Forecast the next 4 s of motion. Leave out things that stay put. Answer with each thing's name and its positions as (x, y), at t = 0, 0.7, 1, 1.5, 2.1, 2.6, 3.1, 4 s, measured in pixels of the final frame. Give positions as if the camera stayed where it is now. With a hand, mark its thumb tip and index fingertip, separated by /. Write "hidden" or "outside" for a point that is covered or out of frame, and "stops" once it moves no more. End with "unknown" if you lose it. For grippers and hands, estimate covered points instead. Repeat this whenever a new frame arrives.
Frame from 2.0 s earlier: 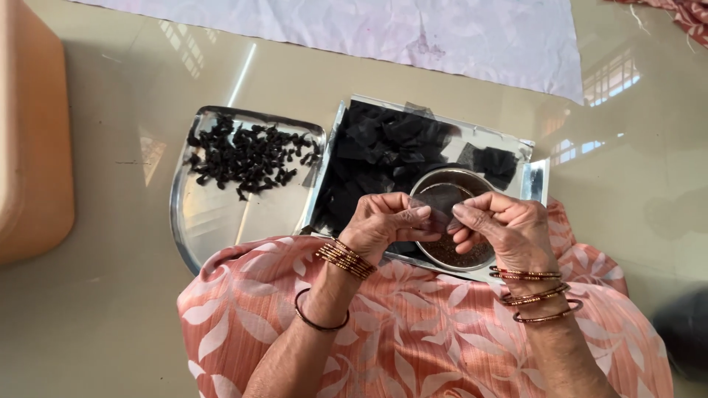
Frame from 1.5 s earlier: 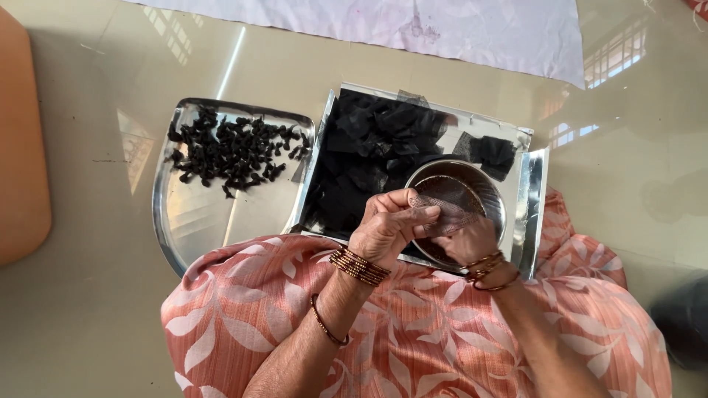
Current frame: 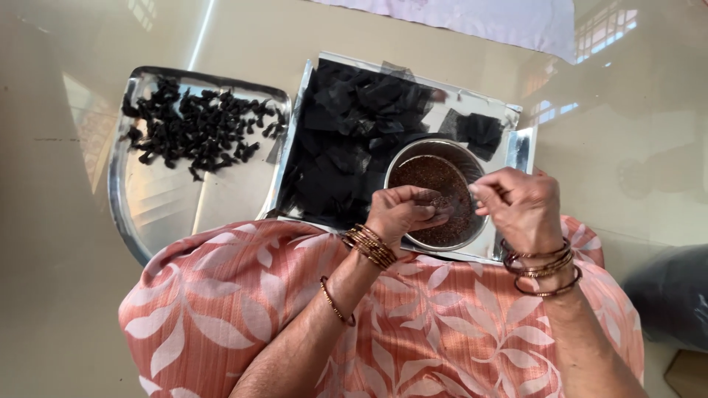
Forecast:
small black mesh cloth square: (451, 202) (441, 209) (439, 210) (454, 206) (448, 208) (443, 215) (436, 208) (450, 216)
left hand: (430, 208)/(436, 197) (426, 201)/(433, 204) (429, 202)/(432, 202) (433, 202)/(444, 193) (438, 215)/(445, 201) (432, 210)/(439, 205) (423, 207)/(428, 192) (440, 209)/(446, 209)
right hand: (468, 191)/(467, 188) (452, 209)/(451, 208) (450, 214)/(446, 207) (473, 213)/(463, 201) (459, 225)/(454, 207) (450, 214)/(443, 198) (441, 220)/(435, 205) (457, 213)/(453, 205)

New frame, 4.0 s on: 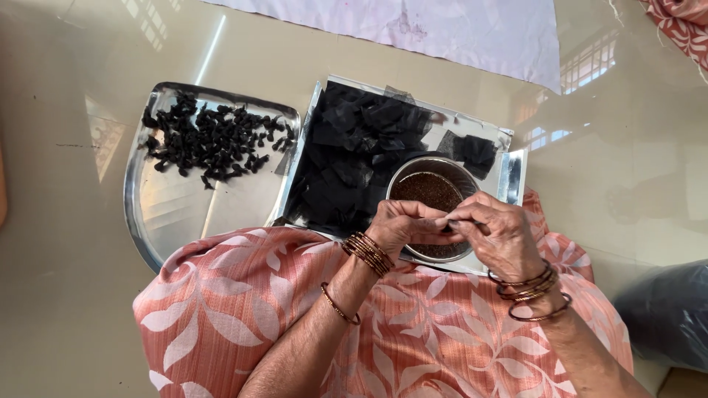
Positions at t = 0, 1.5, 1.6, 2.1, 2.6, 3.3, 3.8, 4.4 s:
small black mesh cloth square: (448, 227) hidden hidden hidden (467, 256) hidden hidden (454, 267)
left hand: (439, 219)/(444, 219) (450, 242)/(458, 235) (454, 248)/(460, 239) (459, 260)/(471, 260) (460, 253)/(461, 251) (455, 263)/(457, 252) (453, 255)/(466, 255) (449, 268)/(449, 268)
right hand: (454, 224)/(451, 216) (486, 258)/(472, 234) (483, 253)/(473, 238) (481, 257)/(480, 270) (476, 256)/(479, 250) (474, 280)/(464, 262) (471, 257)/(468, 267) (473, 274)/(459, 259)

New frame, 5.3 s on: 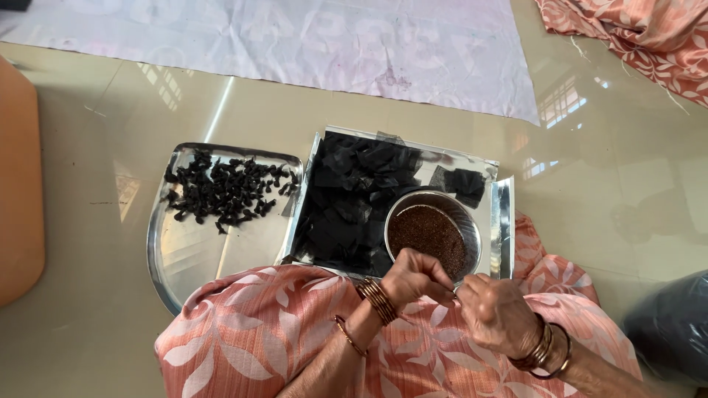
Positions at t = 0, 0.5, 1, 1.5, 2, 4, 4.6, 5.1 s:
small black mesh cloth square: hidden hidden hidden hidden hidden (406, 234) (448, 259) (438, 243)
left hand: (450, 293)/(450, 286) (450, 292)/(449, 292) (446, 289)/(443, 286) (448, 286)/(460, 283) (455, 291)/(456, 290) (377, 220)/(379, 207) (436, 247)/(437, 248) (427, 244)/(425, 242)
right hand: (466, 299)/(473, 306) (477, 293)/(473, 300) (462, 288)/(469, 297) (463, 281)/(469, 293) (482, 308)/(459, 278) (427, 229)/(422, 227) (465, 253)/(461, 254) (447, 249)/(451, 250)

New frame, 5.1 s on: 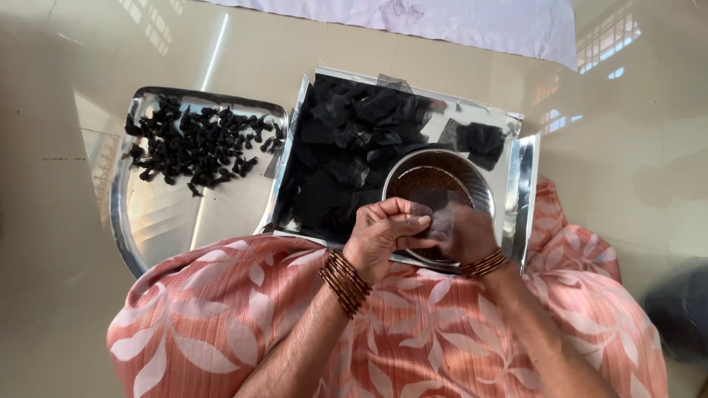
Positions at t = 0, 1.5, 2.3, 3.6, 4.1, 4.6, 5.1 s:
left hand: (423, 215)/(421, 214) (430, 223)/(434, 213) (424, 224)/(427, 220) (416, 211)/(423, 212) (413, 205)/(423, 200) (422, 208)/(426, 206) (422, 207)/(426, 200)
right hand: (447, 220)/(451, 221) (469, 193)/(469, 197) (444, 215)/(447, 215) (447, 214)/(442, 211) (457, 217)/(445, 205) (453, 209)/(445, 204) (457, 211)/(446, 199)

